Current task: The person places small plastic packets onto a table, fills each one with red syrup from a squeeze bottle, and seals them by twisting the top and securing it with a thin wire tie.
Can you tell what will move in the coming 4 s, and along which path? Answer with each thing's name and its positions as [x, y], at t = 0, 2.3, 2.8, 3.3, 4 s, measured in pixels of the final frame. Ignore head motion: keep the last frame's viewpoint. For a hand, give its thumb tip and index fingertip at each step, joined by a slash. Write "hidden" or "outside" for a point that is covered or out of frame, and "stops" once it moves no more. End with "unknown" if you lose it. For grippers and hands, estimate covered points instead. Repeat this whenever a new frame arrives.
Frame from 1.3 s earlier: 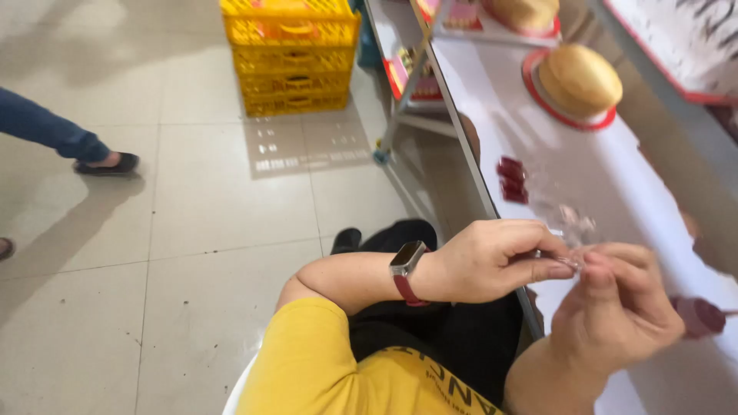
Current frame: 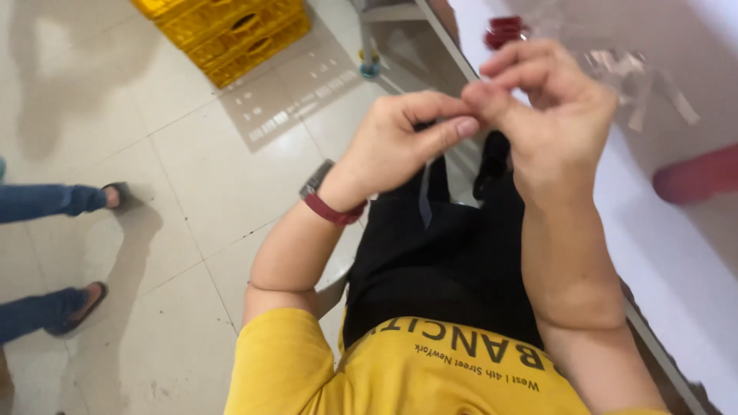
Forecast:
squeeze bottle of red syrup: [703, 175] [697, 200] [691, 205] [675, 152] [646, 56]
small clear plastic packet: [431, 179] [592, 155] [581, 170] [566, 151] [481, 196]
left hand: [469, 130]/[476, 113] [579, 154]/[588, 145] [565, 175]/[573, 157] [562, 160]/[564, 140] [533, 146]/[531, 89]
right hand: [473, 98]/[485, 97] outside/[703, 221] outside/[714, 217] unknown

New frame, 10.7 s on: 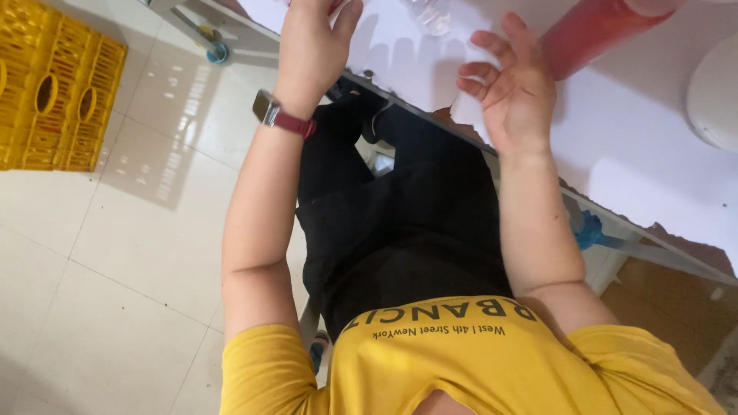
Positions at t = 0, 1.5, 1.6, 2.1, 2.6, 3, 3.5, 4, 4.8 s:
small clear plastic packet: hidden outside outside [329, 99] [350, 109] [345, 88] [339, 106] [373, 127] [376, 146]
left hand: [355, 4]/outside outside outside [280, 65]/[260, 31] [313, 122]/[316, 124] [256, 90]/[258, 85] [244, 110]/[209, 65] [366, 122]/[365, 127] [365, 127]/[372, 128]
right hand: [539, 41]/[508, 22] outside outside [349, 87]/[347, 65] [387, 64]/[388, 38] [434, 91]/[432, 78] [395, 97]/[388, 86] [371, 110]/[395, 116] [383, 83]/[375, 74]

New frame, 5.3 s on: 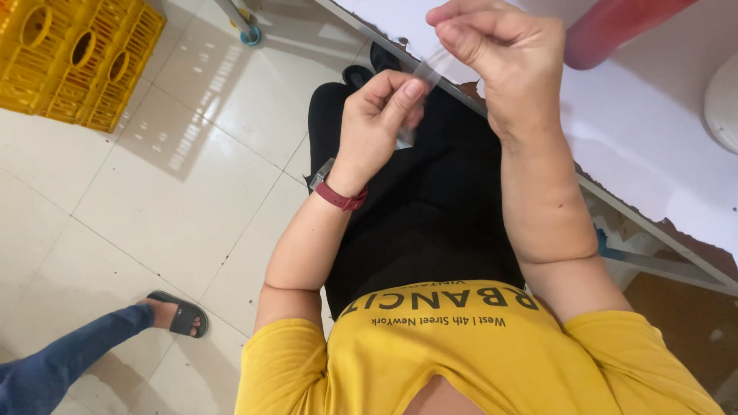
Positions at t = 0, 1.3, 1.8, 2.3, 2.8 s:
squeeze bottle of red syrup: [618, 23] [618, 23] [618, 23] [575, 32] [555, 27]
small clear plastic packet: [424, 78] [481, 65] [391, 49] [438, 72] [427, 83]
left hand: [415, 84]/[420, 94] [448, 138]/[452, 126] [391, 50]/[399, 41] [426, 78]/[430, 64] [415, 94]/[414, 77]
right hand: [440, 22]/[441, 14] outside [653, 25]/outside [664, 11]/outside [622, 15]/outside

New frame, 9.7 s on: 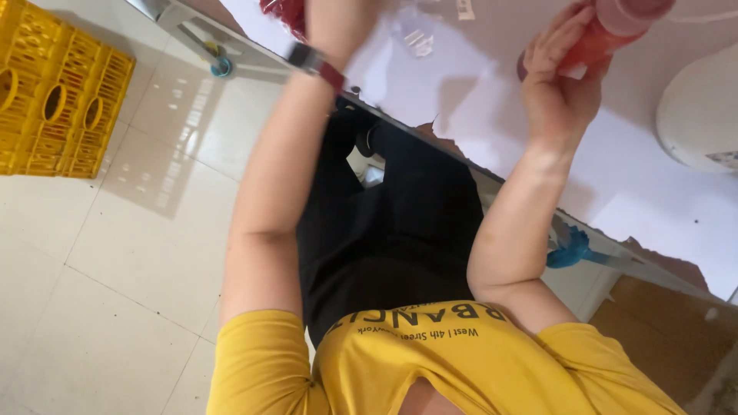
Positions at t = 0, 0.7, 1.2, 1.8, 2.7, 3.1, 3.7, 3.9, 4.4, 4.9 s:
small clear plastic packet: hidden outside [384, 111] [359, 119] [365, 80] [344, 105] [357, 154] [359, 135] [358, 128] [369, 147]
left hand: [394, 6]/outside outside [390, 127]/[397, 122] [298, 95]/[299, 89] [249, 78]/[250, 71] [297, 73]/[294, 63] [336, 125]/[332, 112] [341, 114]/[334, 110] [342, 118]/[348, 107] [333, 108]/[327, 100]
right hand: [617, 29]/[584, 19] [471, 48]/outside [394, 92]/[388, 81] [399, 135]/[395, 137] [499, 46]/[493, 62] [490, 139]/[496, 105] [357, 144]/[353, 122] [360, 143]/[364, 139] [361, 135]/[360, 131] [389, 120]/[380, 103]

